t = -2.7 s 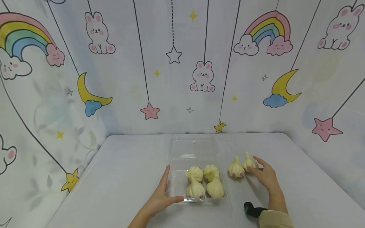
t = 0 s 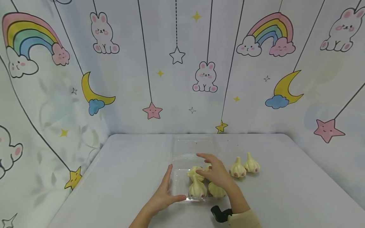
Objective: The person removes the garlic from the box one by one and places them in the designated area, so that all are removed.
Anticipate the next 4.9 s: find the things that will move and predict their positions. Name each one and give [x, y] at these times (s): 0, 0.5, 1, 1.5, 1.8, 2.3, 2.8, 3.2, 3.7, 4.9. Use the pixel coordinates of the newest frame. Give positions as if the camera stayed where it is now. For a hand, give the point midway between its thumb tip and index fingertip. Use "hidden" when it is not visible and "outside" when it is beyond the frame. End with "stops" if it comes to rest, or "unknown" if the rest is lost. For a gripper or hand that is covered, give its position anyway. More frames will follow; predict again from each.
garlic bulb: [196, 174] [196, 174] [194, 174] [193, 172] [192, 171] [192, 168] [192, 164] [193, 162] [201, 160] [227, 156]
right hand: [197, 164] [191, 165] [188, 172] [186, 173] [186, 171] [187, 167] [189, 163] [190, 160] [197, 157] [225, 153]

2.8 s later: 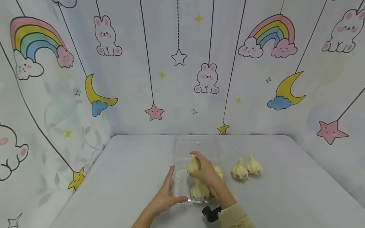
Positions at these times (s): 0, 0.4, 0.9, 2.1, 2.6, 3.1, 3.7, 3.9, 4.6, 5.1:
garlic bulb: [194, 165] [195, 163] [202, 161] [228, 157] [240, 158] [252, 157] [261, 156] [264, 158] [270, 160] [272, 164]
right hand: [191, 164] [192, 161] [199, 158] [227, 154] [239, 154] [251, 153] [261, 152] [264, 153] [270, 155] [272, 161]

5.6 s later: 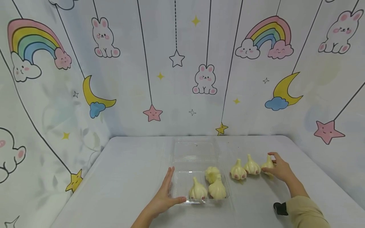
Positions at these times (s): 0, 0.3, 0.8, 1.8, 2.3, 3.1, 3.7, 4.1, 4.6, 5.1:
right hand: [268, 162] [267, 161] [271, 161] [265, 157] [251, 159] [229, 163] [215, 164] [206, 166] [196, 171] [192, 176]

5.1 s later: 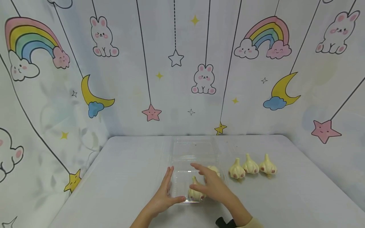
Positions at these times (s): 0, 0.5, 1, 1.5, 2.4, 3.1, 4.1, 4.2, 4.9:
garlic bulb: [196, 191] [196, 191] [195, 189] [193, 188] [194, 183] [203, 178] [228, 177] [230, 177] [239, 180]
right hand: [191, 176] [189, 180] [189, 184] [186, 185] [189, 179] [199, 174] [225, 171] [226, 172] [236, 173]

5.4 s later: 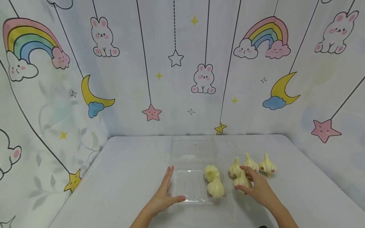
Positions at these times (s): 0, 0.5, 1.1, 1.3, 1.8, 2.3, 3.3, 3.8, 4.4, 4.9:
right hand: [239, 178] [239, 182] [238, 182] [238, 182] [240, 180] [239, 175] [218, 171] [210, 174] [205, 173] [202, 172]

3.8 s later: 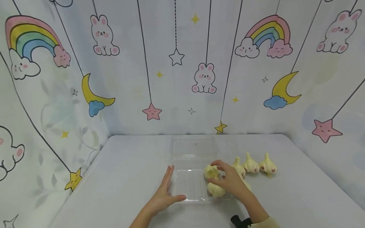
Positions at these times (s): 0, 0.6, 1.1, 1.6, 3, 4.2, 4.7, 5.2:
garlic bulb: [212, 172] [211, 172] [209, 172] [207, 170] [211, 161] [230, 163] [241, 166] [253, 168]
right hand: [210, 174] [205, 173] [202, 172] [200, 169] [208, 159] [230, 160] [241, 162] [252, 164]

